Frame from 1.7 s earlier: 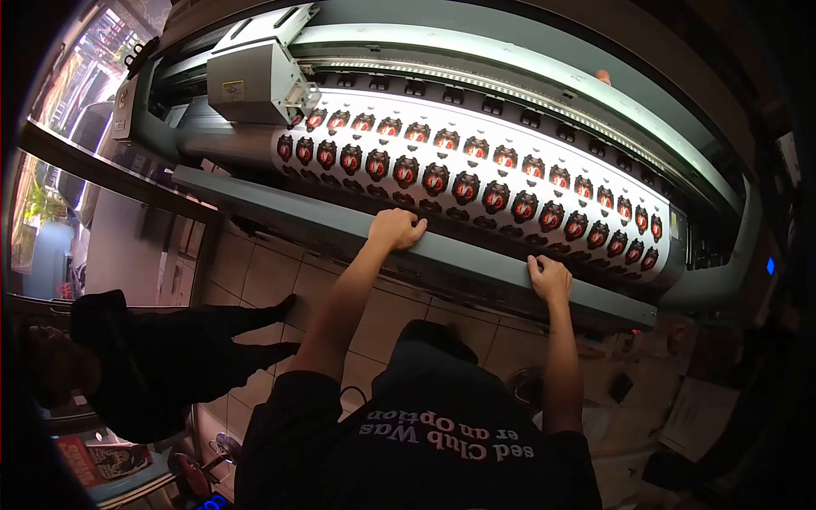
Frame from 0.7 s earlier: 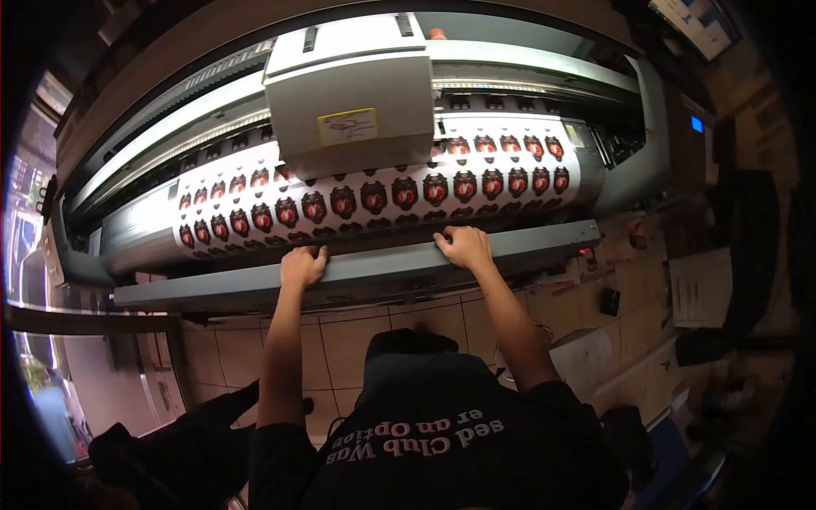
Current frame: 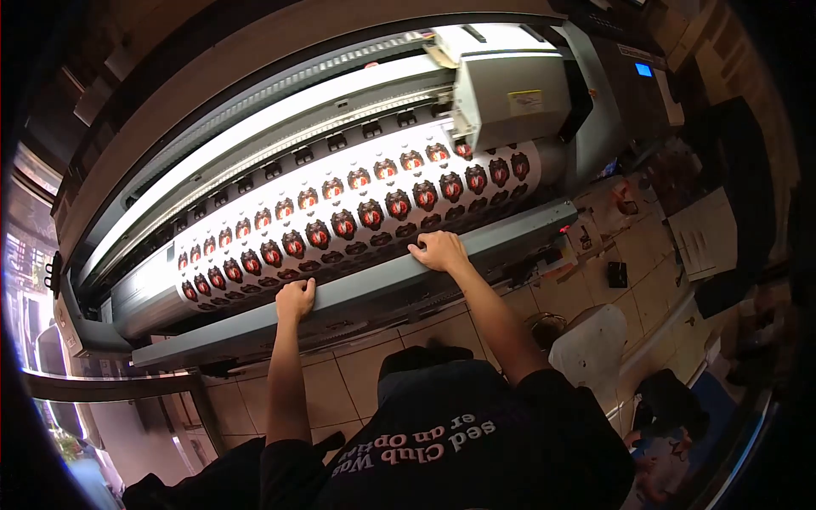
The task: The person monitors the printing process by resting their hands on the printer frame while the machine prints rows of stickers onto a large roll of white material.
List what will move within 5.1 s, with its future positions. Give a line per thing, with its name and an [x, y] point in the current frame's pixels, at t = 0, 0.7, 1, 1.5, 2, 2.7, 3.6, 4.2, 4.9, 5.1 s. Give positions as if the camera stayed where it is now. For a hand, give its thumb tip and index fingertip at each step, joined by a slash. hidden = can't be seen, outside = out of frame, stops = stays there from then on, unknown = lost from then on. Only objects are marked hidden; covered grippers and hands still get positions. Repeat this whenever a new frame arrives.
left hand: [312, 279]/[308, 286] [311, 279]/[307, 287] [309, 280]/[307, 289] [301, 295]/[293, 299] [301, 289]/[294, 300] stops

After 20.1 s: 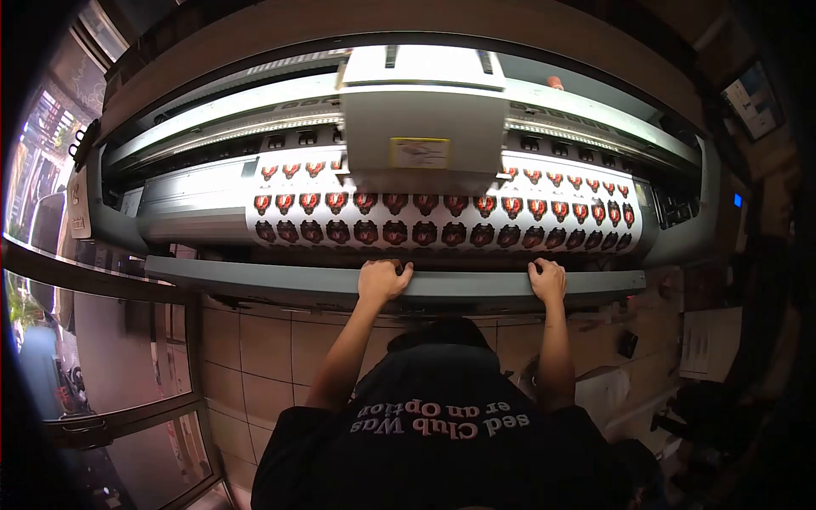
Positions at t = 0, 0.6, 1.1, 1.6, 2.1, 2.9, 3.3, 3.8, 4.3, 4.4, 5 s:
right hand: [530, 264]/[536, 262] [531, 264]/[535, 263] [531, 264]/[535, 265] [531, 264]/[535, 265] [530, 264]/[535, 264] [504, 264]/[509, 270] [442, 271]/[451, 274] [438, 271]/[449, 275] stops

